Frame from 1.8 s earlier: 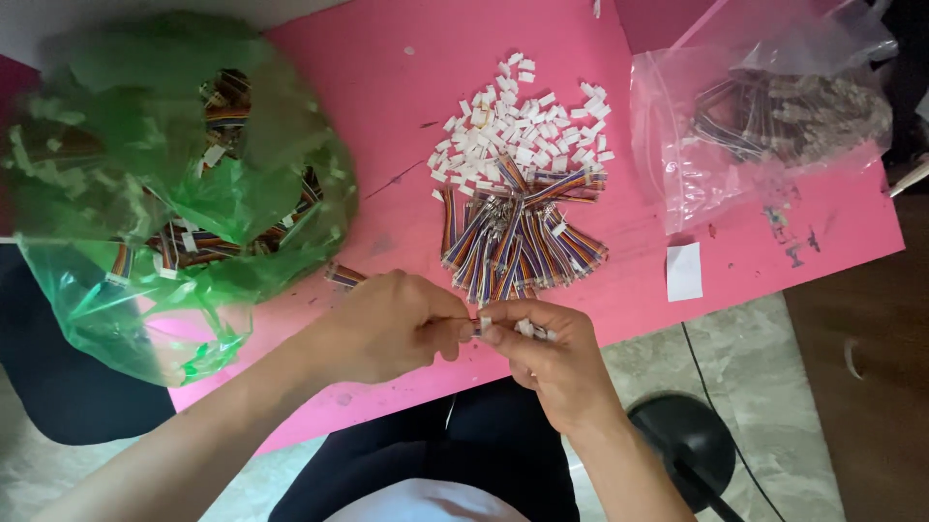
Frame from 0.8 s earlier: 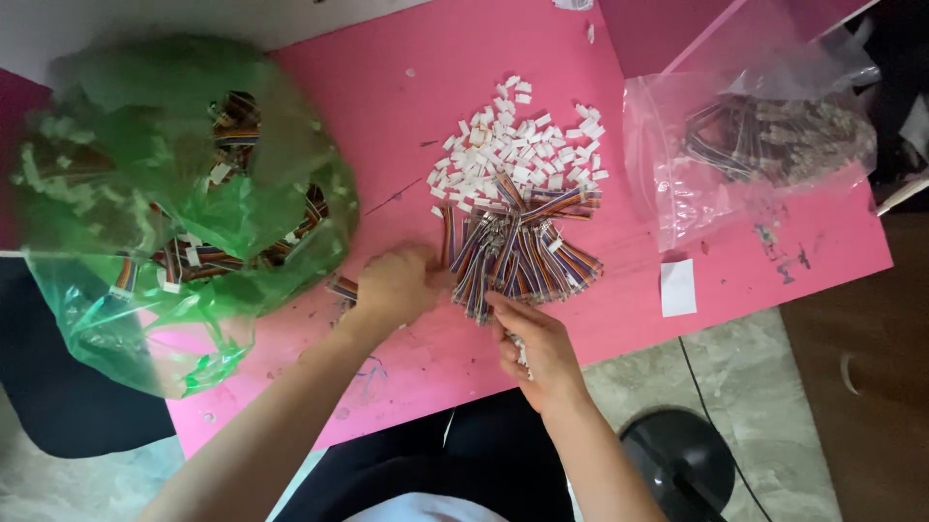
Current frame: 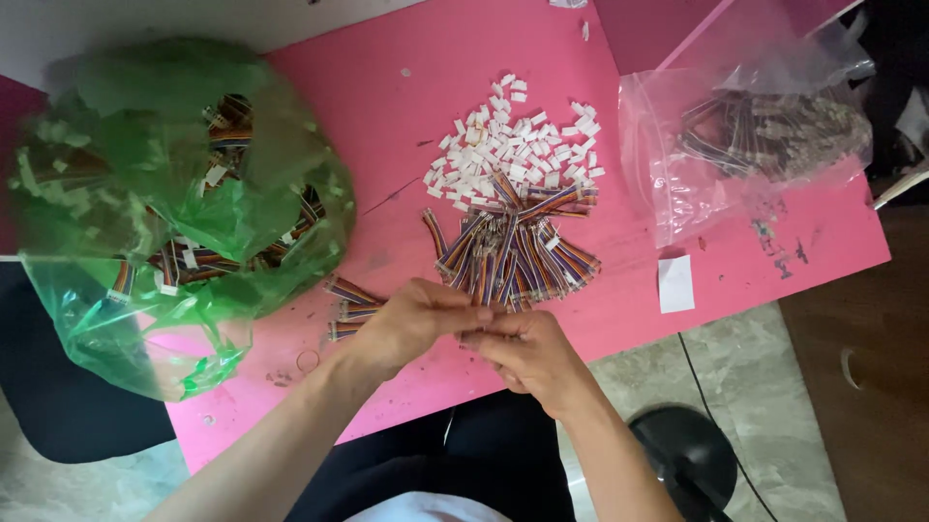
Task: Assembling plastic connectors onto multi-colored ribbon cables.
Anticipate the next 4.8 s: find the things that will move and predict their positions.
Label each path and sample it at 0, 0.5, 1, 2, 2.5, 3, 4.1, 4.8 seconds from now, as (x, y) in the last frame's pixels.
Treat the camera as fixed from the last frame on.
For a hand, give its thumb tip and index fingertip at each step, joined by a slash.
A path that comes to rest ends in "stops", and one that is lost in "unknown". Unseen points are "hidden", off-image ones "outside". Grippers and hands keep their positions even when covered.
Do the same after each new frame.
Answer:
multi-colored ribbon cable: (470, 322) (472, 359) (492, 330) (442, 344) (432, 344) (437, 343) (477, 328) (477, 327)
handful of white plastic connectors: hidden hidden (559, 356) (568, 365) (565, 365) (567, 365) (550, 324) (545, 327)
left hand: (482, 315)/(492, 318) (504, 324)/(516, 343) (490, 334)/(508, 338) (474, 344)/(480, 358) (472, 343)/(478, 358) (474, 342)/(479, 353) stops
right hand: (472, 345)/(471, 350) (515, 299)/(500, 305) (527, 305)/(518, 306) (521, 332)/(503, 320) (518, 331)/(502, 320) (520, 331)/(503, 315) (510, 332)/(499, 319) (502, 333)/(495, 322)

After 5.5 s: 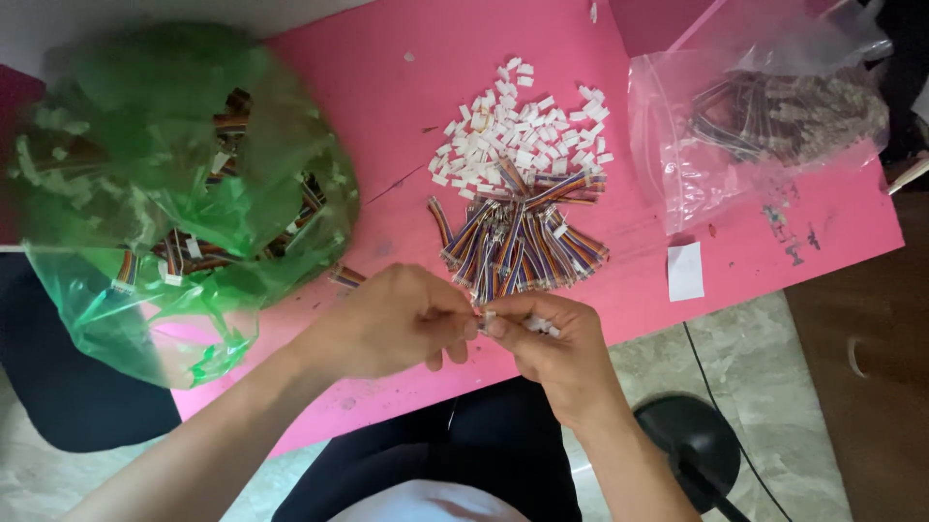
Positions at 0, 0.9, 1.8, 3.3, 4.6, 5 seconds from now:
multi-colored ribbon cable: (473, 319) (471, 321) hidden (362, 285) stops
multi-colored ribbon cable: hidden hidden (461, 256) (487, 291) (477, 302) (476, 304)
handful of white plastic connectors: (541, 326) (538, 327) (529, 340) (545, 341) hidden (527, 346)
left hand: (466, 330)/(461, 346) (450, 330)/(457, 336) (458, 267)/(439, 269) (494, 313)/(501, 304) (474, 315)/(489, 322) (466, 322)/(483, 320)
right hand: (495, 328)/(490, 313) (489, 329)/(484, 313) (509, 293)/(495, 294) (520, 283)/(506, 291) (503, 290)/(491, 295) (504, 292)/(489, 294)

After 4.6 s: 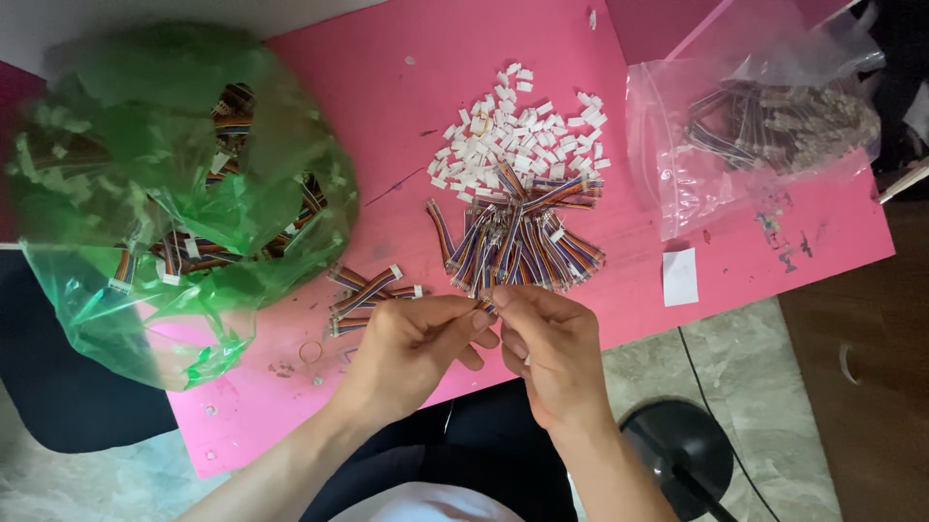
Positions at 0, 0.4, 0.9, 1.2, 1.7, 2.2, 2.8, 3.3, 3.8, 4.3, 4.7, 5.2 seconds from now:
multi-colored ribbon cable: (479, 309) (483, 310) (457, 364) (486, 335) (450, 352) (479, 330) (467, 323) (474, 317) (466, 321) (394, 293) (387, 289) (374, 282)
multi-colored ribbon cable: (440, 229) (440, 229) (440, 229) (440, 229) (440, 229) (440, 229) (440, 229) (440, 229) (440, 229) (440, 229) (441, 261) (440, 274)
handful of white plastic connectors: hidden (528, 353) (545, 364) (541, 374) (554, 374) (551, 377) (536, 332) (530, 356) (523, 337) (535, 335) hidden hidden
left hand: (476, 322)/(490, 329) (468, 328)/(485, 327) (481, 343)/(499, 354) (481, 341)/(497, 351) (470, 348)/(469, 364) (470, 343)/(466, 359) (464, 333)/(461, 348) (472, 326)/(462, 345) (450, 336)/(450, 331) (422, 291)/(408, 285) (453, 268)/(445, 268) (461, 315)/(471, 309)
right hand: (505, 297)/(493, 302) (506, 299)/(491, 300) (513, 314)/(487, 291) (509, 340)/(478, 304) (515, 336)/(500, 324) (513, 332)/(494, 317) (491, 333)/(487, 319) (493, 321)/(490, 310) (480, 330)/(477, 324) (536, 288)/(514, 298) (489, 299)/(472, 302) (464, 328)/(469, 339)

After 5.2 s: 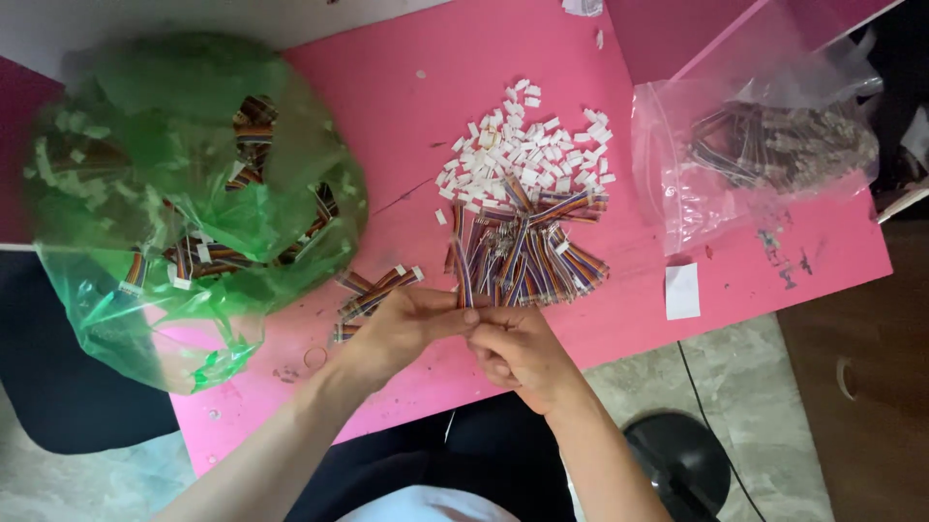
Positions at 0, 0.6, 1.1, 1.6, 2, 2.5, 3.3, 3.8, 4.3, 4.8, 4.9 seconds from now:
multi-colored ribbon cable: (463, 276) (466, 371) (452, 334) (482, 334) (482, 326) (487, 339) (477, 336) (475, 325) (463, 322) (429, 323) (396, 317)
handful of white plastic connectors: hidden hidden (542, 336) (532, 342) (543, 359) (550, 331) (555, 331) (549, 327) (532, 329) (522, 331) (521, 333)
left hand: (469, 319)/(479, 313) (497, 336)/(511, 346) (477, 305)/(493, 314) (485, 348)/(499, 361) (477, 336)/(496, 345) (483, 343)/(496, 354) (474, 339)/(470, 356) (468, 331)/(475, 339) (451, 337)/(459, 343) (428, 337)/(431, 334) (403, 321)/(407, 319)
right hand: (472, 331)/(476, 342) (504, 304)/(484, 309) (544, 296)/(494, 282) (530, 309)/(498, 304) (513, 328)/(493, 311) (522, 351)/(499, 320) (508, 343)/(500, 328) (500, 323)/(498, 311) (485, 331)/(483, 319) (484, 334)/(481, 321) (520, 309)/(507, 325)

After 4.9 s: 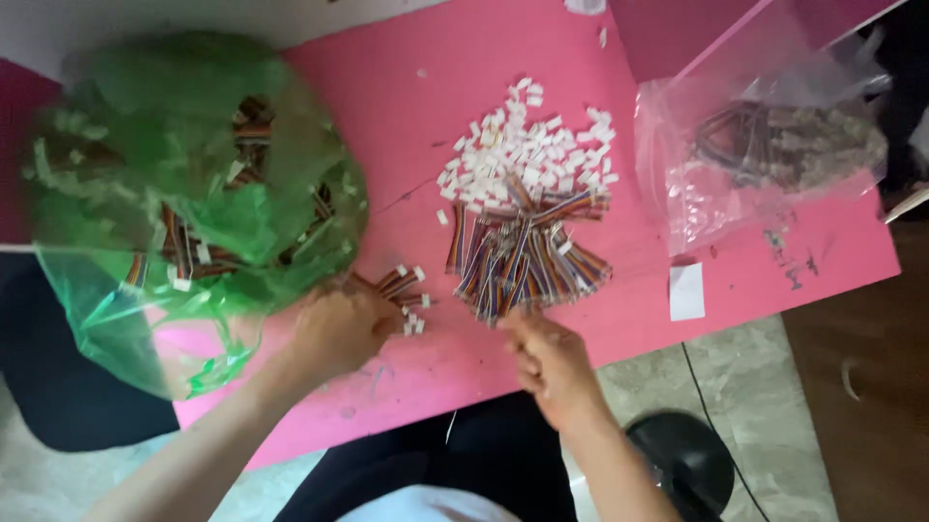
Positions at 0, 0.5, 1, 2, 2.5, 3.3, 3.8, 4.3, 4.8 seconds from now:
multi-colored ribbon cable: (457, 238) (442, 243) (466, 299) (464, 389) (465, 397) (481, 319) (485, 354) (487, 363) (463, 369)
handful of white plastic connectors: (521, 339) (516, 347) (522, 346) (560, 335) (562, 334) (556, 345) (547, 403) (558, 403) (563, 395)
left hand: (403, 326)/(406, 324) (445, 254)/(436, 256) (470, 278)/(492, 281) (491, 353)/(515, 356) (496, 359)/(522, 362) (482, 333)/(498, 338) (483, 362)/(502, 371) (486, 371)/(495, 382) (473, 366)/(475, 386)
right hand: (520, 315)/(507, 330) (499, 307)/(484, 306) (475, 342)/(469, 345) (508, 315)/(503, 343) (505, 317)/(490, 324) (505, 317)/(482, 307) (512, 330)/(498, 329) (510, 356)/(487, 334) (516, 360)/(498, 337)

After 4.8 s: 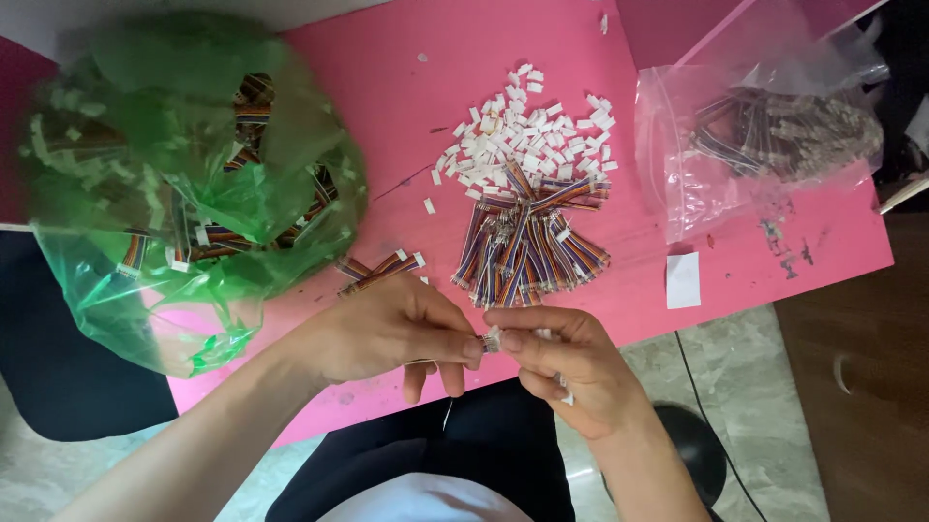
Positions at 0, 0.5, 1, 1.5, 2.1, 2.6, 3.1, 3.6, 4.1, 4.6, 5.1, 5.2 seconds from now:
multi-colored ribbon cable: (462, 351) (473, 338) (477, 332) (473, 324) (420, 310) (374, 298) (374, 298) (374, 298) (374, 298) (374, 298) hidden hidden
multi-colored ribbon cable: hidden hidden hidden hidden (480, 262) (505, 280) (485, 309) (465, 343) (495, 335) (495, 343) (487, 342) (445, 354)
handful of white plastic connectors: (560, 380) (558, 379) (549, 336) (538, 335) (568, 346) (545, 368) (552, 370) (560, 372) (560, 366) (554, 372) (562, 369) (565, 370)
left hand: (472, 349)/(473, 369) (473, 345)/(470, 363) (483, 343)/(466, 360) (458, 336)/(456, 340) (462, 289)/(454, 282) (518, 283)/(509, 283) (484, 258)/(508, 264) (504, 308)/(514, 320) (496, 342)/(502, 361) (485, 339)/(497, 356) (478, 346)/(487, 363) (476, 339)/(480, 359)
right hand: (514, 345)/(496, 322) (516, 339)/(502, 314) (501, 335)/(492, 322) (491, 333)/(487, 319) (560, 296)/(542, 298) (523, 302)/(515, 307) (524, 349)/(503, 336) (535, 290)/(519, 300) (528, 316)/(503, 290) (517, 325)/(500, 325) (518, 337)/(500, 318) (523, 337)/(505, 317)

